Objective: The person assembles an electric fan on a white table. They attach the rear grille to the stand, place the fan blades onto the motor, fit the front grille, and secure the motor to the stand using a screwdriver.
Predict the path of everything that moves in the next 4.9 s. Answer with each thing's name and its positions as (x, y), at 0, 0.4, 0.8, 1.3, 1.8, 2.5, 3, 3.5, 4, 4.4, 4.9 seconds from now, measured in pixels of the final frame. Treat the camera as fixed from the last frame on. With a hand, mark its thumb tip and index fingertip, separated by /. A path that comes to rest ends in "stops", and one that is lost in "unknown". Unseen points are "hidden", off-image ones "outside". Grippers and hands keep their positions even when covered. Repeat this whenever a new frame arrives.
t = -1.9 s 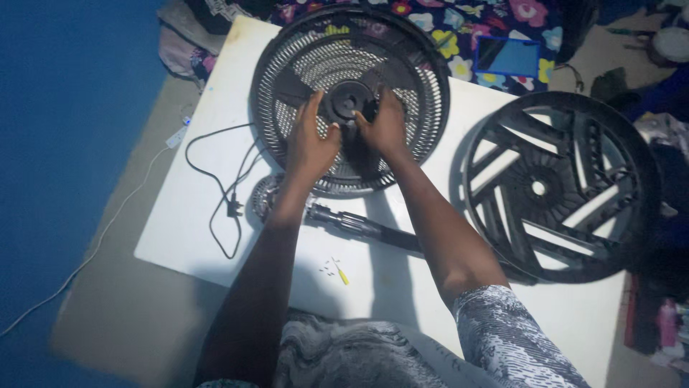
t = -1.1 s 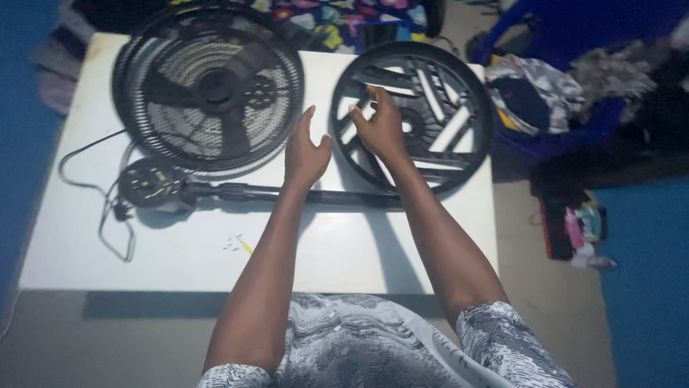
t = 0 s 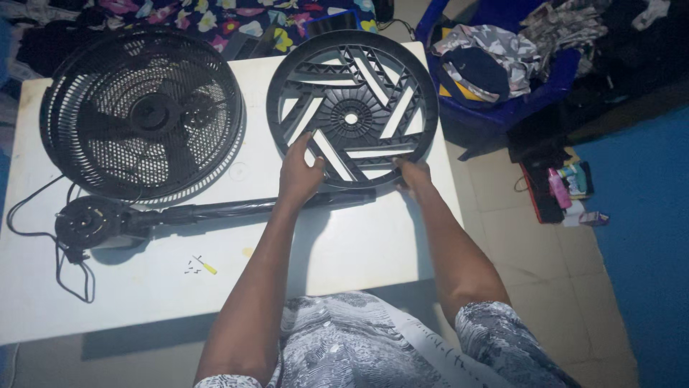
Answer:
round black slotted fan base: (351, 111) (355, 111) (325, 91) (183, 86) (108, 114) (134, 115) (138, 106) (142, 106) (132, 114) stops
fan motor with black pole: (188, 214) (188, 214) (188, 214) (188, 214) (188, 214) (188, 214) (188, 214) (188, 214) (188, 214) (188, 214) (170, 249)
left hand: (322, 158)/(307, 131) (310, 168)/(290, 148) (315, 163)/(308, 162) (237, 163)/(235, 154) (175, 173)/(183, 173) (200, 191)/(192, 191) (204, 195)/(186, 194) (203, 195)/(177, 194) (185, 187)/(164, 182) (186, 194)/(168, 184) (130, 233)/(86, 236)
right hand: (396, 159)/(400, 157) (403, 160)/(405, 157) (393, 147)/(394, 142) (311, 127)/(309, 125) (254, 140)/(246, 134) (250, 148)/(242, 143) (236, 139)/(251, 149) (235, 141)/(251, 145) (242, 132)/(253, 137) (249, 134)/(257, 139) (229, 193)/(238, 185)

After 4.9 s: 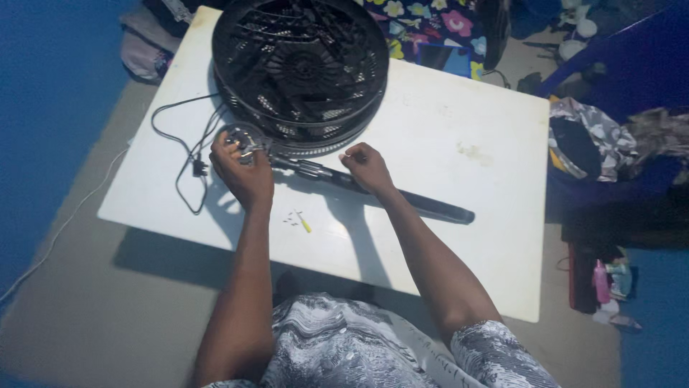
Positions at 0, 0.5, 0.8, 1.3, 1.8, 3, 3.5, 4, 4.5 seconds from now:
fan motor with black pole: (320, 172) (298, 184) (289, 189) (298, 190) (344, 180) (385, 174) (390, 166) (390, 151) (383, 139)
left hand: (259, 151)/(228, 137) (275, 182)/(221, 138) (269, 190)/(218, 144) (276, 194)/(222, 153) (310, 187)/(260, 146) (350, 181)/(307, 142) (355, 172)/(314, 132) (344, 164)/(320, 126) (331, 152)/(313, 112)
right hand: (341, 157)/(348, 154) (311, 196)/(320, 169) (309, 200)/(313, 184) (314, 203)/(317, 185) (345, 197)/(347, 181) (377, 195)/(380, 178) (376, 188)/(388, 160) (383, 175)/(398, 153) (382, 167)/(400, 152)

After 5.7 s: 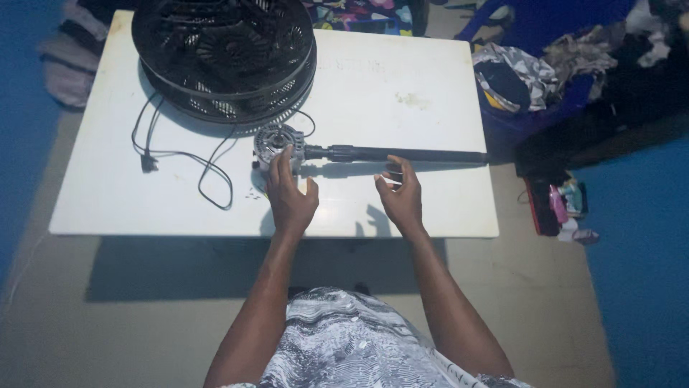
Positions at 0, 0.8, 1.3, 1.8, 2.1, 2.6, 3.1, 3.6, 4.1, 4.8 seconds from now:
fan motor with black pole: (344, 153) (344, 153) (344, 153) (344, 153) (344, 153) (344, 153) (341, 160) (343, 161) (352, 160) (365, 170)
left hand: (311, 180)/(287, 146) (332, 198)/(310, 174) (320, 203)/(304, 189) (323, 187)/(309, 181) (330, 171)/(314, 166) (307, 175)/(298, 171) (278, 129)/(233, 146) (286, 151)/(248, 145) (290, 181)/(258, 158) (303, 204)/(279, 169)
right hand: (376, 178)/(389, 157) (374, 169)/(380, 148) (348, 171)/(355, 157) (355, 164)/(359, 150) (366, 150)/(368, 137) (365, 145)/(366, 131) (344, 176)/(343, 149) (347, 172)/(349, 153) (359, 172)/(357, 151) (372, 175)/(373, 160)

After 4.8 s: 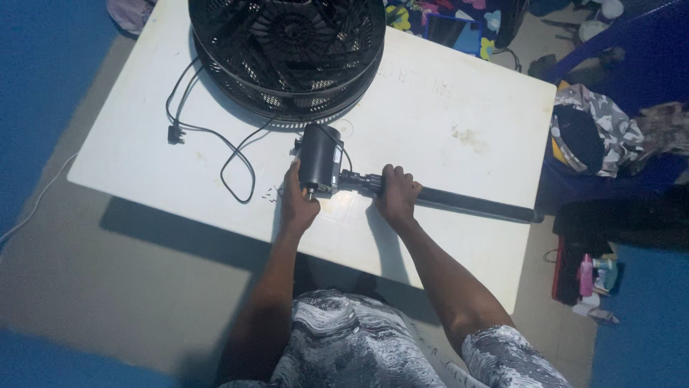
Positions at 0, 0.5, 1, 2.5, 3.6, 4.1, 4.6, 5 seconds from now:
fan motor with black pole: (374, 184) (375, 182) (367, 173) (357, 148) stops
black power cord with plug: (234, 149) (234, 149) (234, 149) (222, 142) (215, 138) (221, 143) stops
small yellow screwdriver: (268, 183) (268, 183) (268, 183) (268, 183) (268, 183) (272, 171) (276, 157) (337, 160)
left hand: (308, 197)/(296, 158) (315, 197)/(296, 161) (314, 177)/(301, 139) (266, 177)/(263, 180) (250, 166)/(245, 161) (243, 142)/(241, 133) (247, 140)/(247, 131) (309, 153)/(314, 142)
right hand: (379, 191)/(384, 177) (379, 193)/(386, 175) (361, 174)/(369, 158) (315, 187)/(317, 173) (307, 170)/(317, 159) (275, 167)/(276, 166) (276, 161)/(281, 162) (335, 163)/(342, 164)

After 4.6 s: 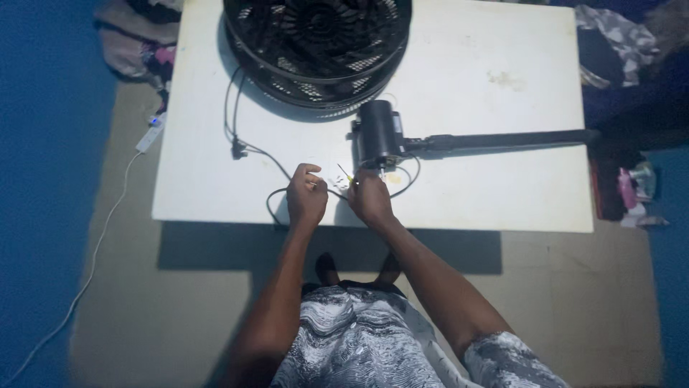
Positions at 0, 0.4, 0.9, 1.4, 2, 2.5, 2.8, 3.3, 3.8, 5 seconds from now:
small yellow screwdriver: (350, 180) (430, 174) (526, 203) (527, 214) (534, 209) (552, 196) stops
left hand: (321, 182)/(317, 171) (393, 177)/(395, 163) (487, 203)/(493, 183) (483, 206)/(488, 185) (477, 202)/(481, 182) (409, 172)/(408, 154) (353, 178)/(351, 162) (329, 189)/(329, 176) (329, 194)/(329, 180) (326, 198)/(327, 187)
right hand: (353, 186)/(358, 184) (426, 179)/(434, 177) (520, 207)/(524, 209) (517, 217)/(525, 219) (522, 217)/(534, 216) (479, 185)/(489, 181) (425, 176)/(431, 173) (360, 195)/(364, 192) (356, 192)/(364, 191) (359, 183)/(358, 182)

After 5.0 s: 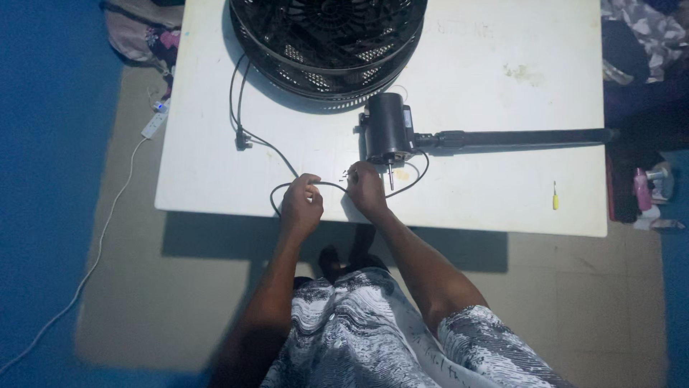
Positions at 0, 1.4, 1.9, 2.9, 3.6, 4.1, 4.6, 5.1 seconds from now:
small dark screws: (344, 175) (344, 172) (327, 191) (280, 203) (288, 199) (279, 196) (285, 197) (285, 200)
left hand: (315, 190)/(316, 179) (322, 186)/(323, 178) (307, 167)/(339, 159) (269, 178)/(302, 170) (284, 174)/(312, 164) (270, 172)/(299, 163) (277, 174)/(303, 161) (278, 175)/(305, 164)
right hand: (352, 175)/(351, 174) (352, 175)/(352, 173) (341, 185)/(338, 178) (344, 180)/(343, 177) (311, 186)/(311, 182) (333, 182)/(340, 177) (313, 184)/(314, 181) (340, 185)/(346, 177)

